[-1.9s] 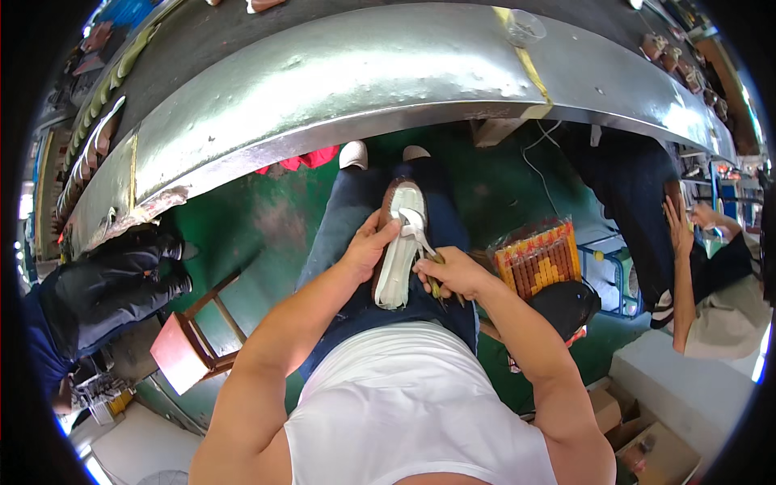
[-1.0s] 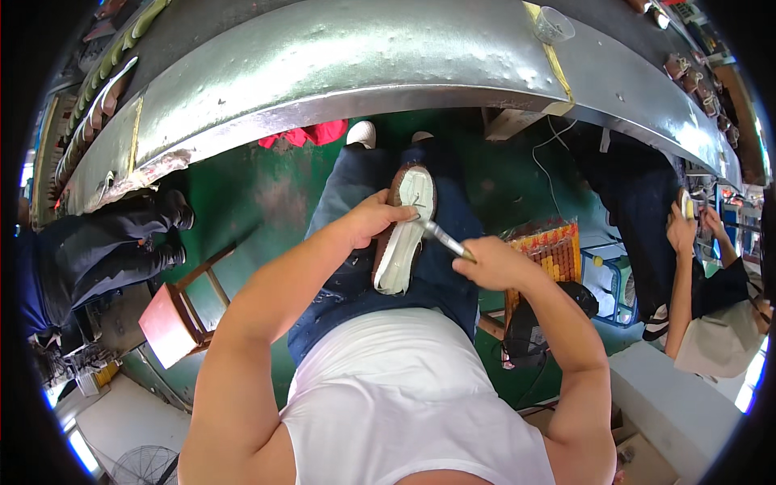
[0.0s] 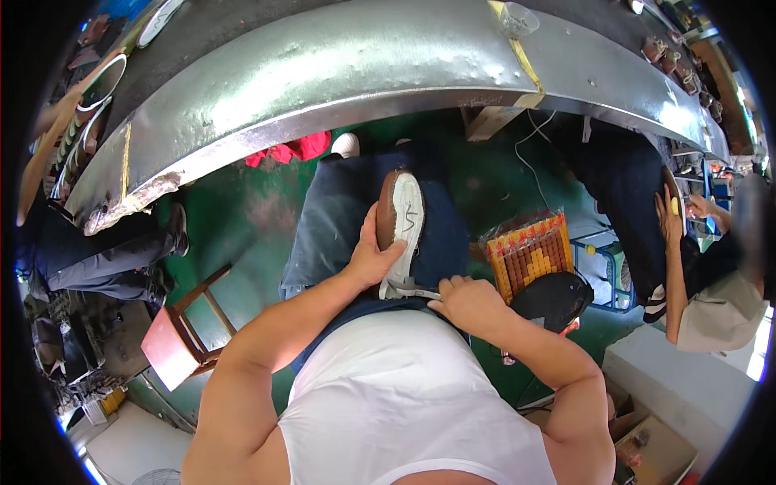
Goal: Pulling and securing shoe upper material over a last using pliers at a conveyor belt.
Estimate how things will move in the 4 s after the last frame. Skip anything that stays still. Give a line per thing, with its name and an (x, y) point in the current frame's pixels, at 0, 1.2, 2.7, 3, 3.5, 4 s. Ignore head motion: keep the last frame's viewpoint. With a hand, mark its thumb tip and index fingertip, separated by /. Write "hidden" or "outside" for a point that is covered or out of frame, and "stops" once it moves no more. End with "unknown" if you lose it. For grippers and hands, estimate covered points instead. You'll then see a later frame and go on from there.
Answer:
metal lasting pliers: (420, 292) (579, 55) (582, 72) (580, 75) (571, 68) (561, 63)
brown leather shoe on a last: (400, 230) (392, 3) outside stops
brown leather shoe on a last: hidden outside outside outside (187, 46) (170, 89)
left hand: (402, 241)/(379, 201) (372, 3)/outside outside outside (158, 80)/(152, 76) outside
right hand: (434, 306)/(451, 297) (574, 68)/(588, 74) (585, 85)/(601, 87) (583, 86)/(599, 87) (573, 78)/(590, 80) (566, 74)/(583, 77)

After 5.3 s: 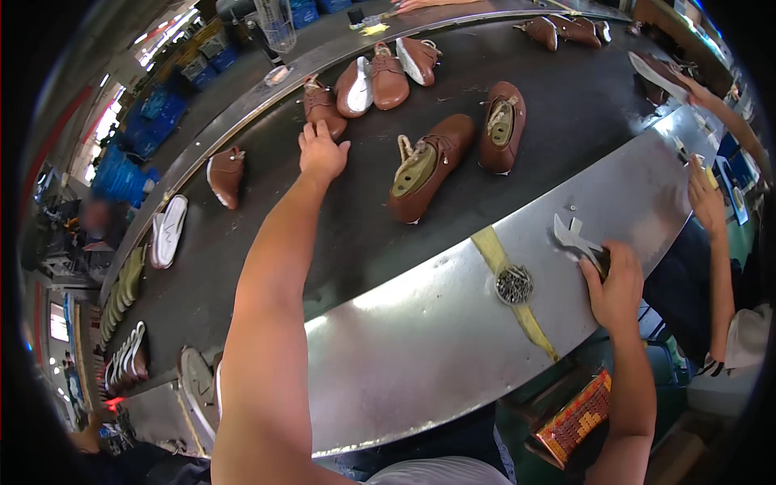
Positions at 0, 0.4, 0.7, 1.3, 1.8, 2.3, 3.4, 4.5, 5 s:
metal lasting pliers: (582, 246) (582, 251) (577, 249) (567, 242) (537, 414) (440, 475) (427, 455) (440, 444) (471, 450)
brown leather shoe on a last: (219, 386) (220, 397) (221, 406) (223, 422) outside outside outside (398, 477) (419, 484)
brown leather shoe on a last: (321, 109) (298, 126) (293, 125) (277, 173) stops
left hand: (338, 142)/(318, 121) (293, 147)/(287, 155) (302, 145)/(278, 149) (234, 374)/(210, 350) outside/(274, 449) (387, 459)/(384, 431) (391, 450)/(385, 428) (400, 469)/(385, 447) (418, 484)/(420, 454)
right hand: (589, 262)/(608, 247) (589, 266)/(607, 250) (584, 267)/(602, 250) (574, 259)/(593, 242) (526, 432)/(523, 417) outside (432, 471)/(440, 465) (423, 474)/(445, 456) (468, 468)/(470, 460)

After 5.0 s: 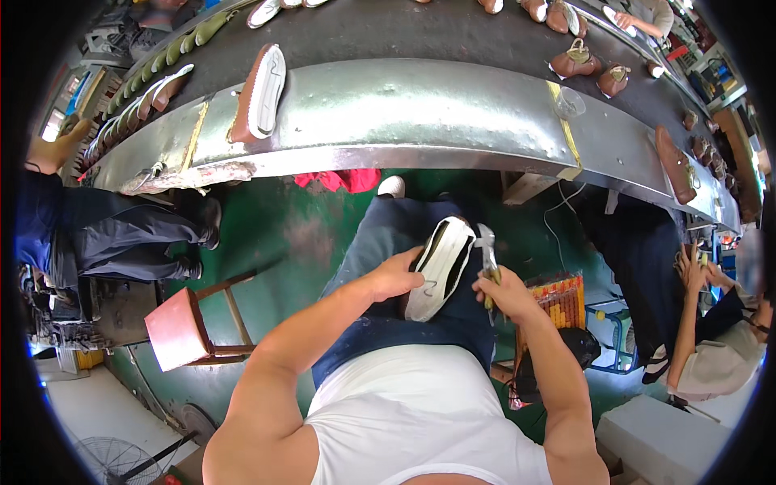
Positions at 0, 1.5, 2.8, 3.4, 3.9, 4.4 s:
metal lasting pliers: (489, 261) (475, 268) (482, 275) (477, 273) (453, 271) (491, 274)
left hand: (422, 284)/(433, 254) (432, 273)/(441, 244) (444, 269)/(431, 233) (444, 264)/(429, 266) (438, 242)/(440, 236) (454, 248)/(449, 242)
right hand: (479, 280)/(479, 278) (478, 296)/(488, 302) (475, 293)/(472, 291) (474, 283)/(481, 297) (447, 286)/(452, 294) (491, 284)/(488, 296)

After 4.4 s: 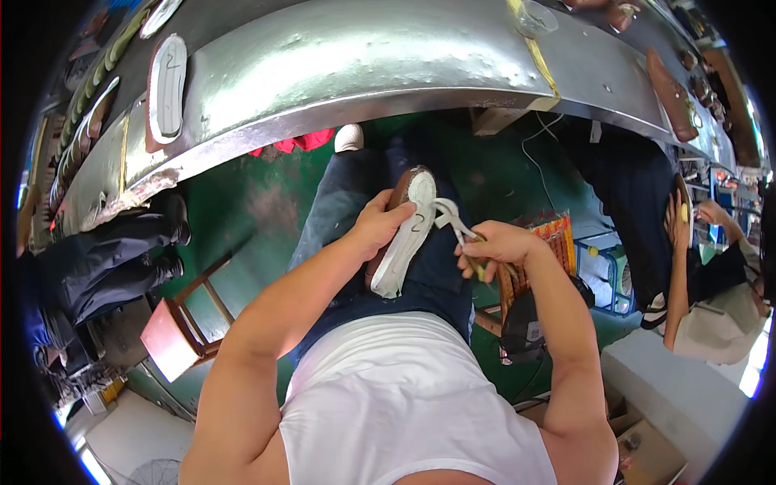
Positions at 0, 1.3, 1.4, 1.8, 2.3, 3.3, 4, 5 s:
metal lasting pliers: (460, 230) (433, 267) (427, 272) (430, 274) (441, 238) (433, 235) (471, 230) (434, 247)
brown leather shoe on a last: (403, 233) (409, 237) (410, 237) (411, 236) (384, 248) outside stops
brown leather shoe on a last: (166, 92) (166, 92) (166, 92) (166, 92) (166, 92) (151, 107) (387, 243) (402, 243)
left hand: (413, 205)/(409, 196) (413, 246)/(404, 202) (410, 238)/(393, 195) (396, 276)/(377, 226) (372, 261)/(374, 226) (164, 55)/(153, 60) (343, 284)/(335, 229) (396, 207)/(394, 167)
right hand: (461, 244)/(460, 256) (441, 280)/(457, 280) (437, 285)/(454, 283) (440, 282)/(454, 289) (443, 255)/(448, 267) (438, 237)/(435, 255) (480, 226)/(458, 241) (437, 273)/(424, 269)

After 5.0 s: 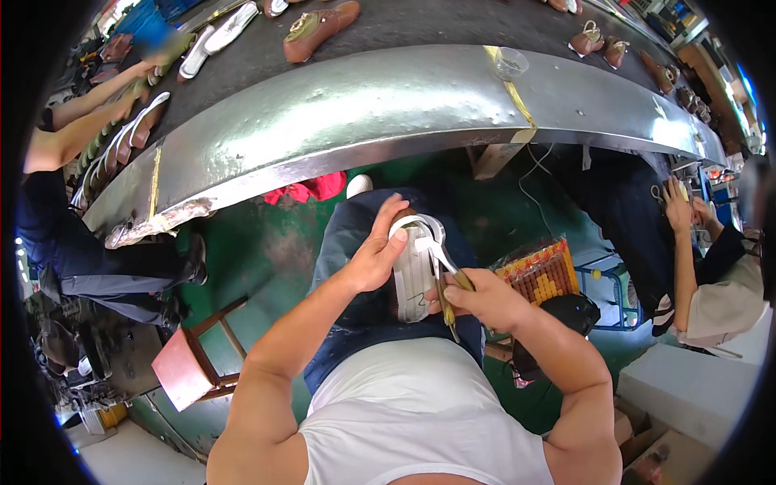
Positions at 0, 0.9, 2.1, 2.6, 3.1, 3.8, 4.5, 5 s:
metal lasting pliers: (441, 267) (456, 247) (443, 289) (424, 285) (436, 254) (466, 244) (473, 247) (478, 244)
brown leather shoe on a last: (413, 267) (417, 265) (429, 261) (418, 256) (421, 255) (421, 254) (410, 243) (400, 272)
left hand: (407, 234)/(403, 202) (416, 229)/(415, 204) (420, 306)/(401, 255) (379, 257)/(392, 251) (401, 267)/(396, 240) (410, 276)/(423, 249) (378, 276)/(373, 232) (404, 262)/(400, 245)
right hand: (445, 288)/(433, 288) (451, 292)/(457, 293) (465, 305)/(457, 277) (451, 294)/(448, 285) (459, 269)/(454, 246) (473, 264)/(480, 262) (462, 266)/(466, 261) (468, 265)/(472, 258)

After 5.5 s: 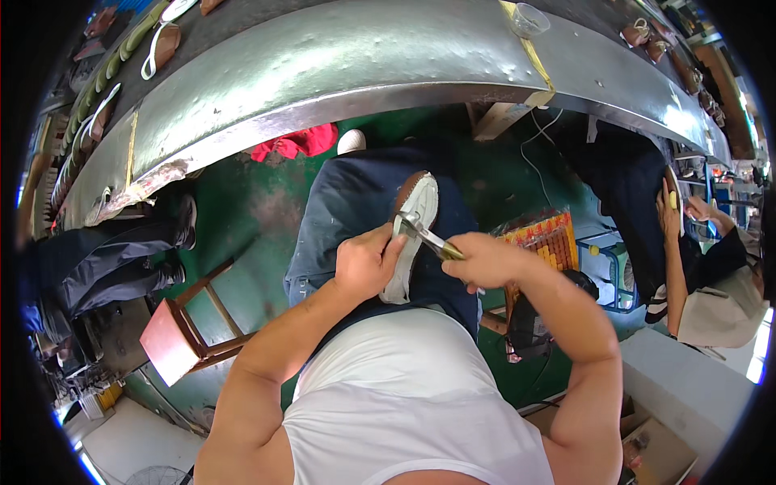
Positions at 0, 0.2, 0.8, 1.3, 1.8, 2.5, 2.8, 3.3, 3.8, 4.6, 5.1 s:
metal lasting pliers: (433, 240) (420, 227) (435, 245) (426, 203) (442, 257) (433, 266) (416, 239) (419, 230) (444, 225) (443, 209) (436, 203)
brown leather shoe on a last: (409, 236) (402, 235) (405, 234) (406, 234) (401, 234) (413, 232) (408, 230) (399, 230) outside outside outside
left hand: (393, 233)/(392, 229) (376, 215)/(399, 213) (403, 214)/(406, 198) (408, 214)/(406, 203) (409, 218)/(410, 209) (400, 256)/(386, 221) (405, 257)/(381, 214) (397, 258)/(379, 211) outside outside outside
right hand: (442, 266)/(445, 260) (434, 252)/(448, 252) (439, 258)/(430, 268) (434, 216)/(448, 228) (454, 278)/(460, 272) (450, 279)/(464, 288) (431, 255)/(444, 255) (431, 249)/(443, 256) (452, 228)/(440, 247) (449, 178)/(432, 204) (441, 204)/(429, 226)

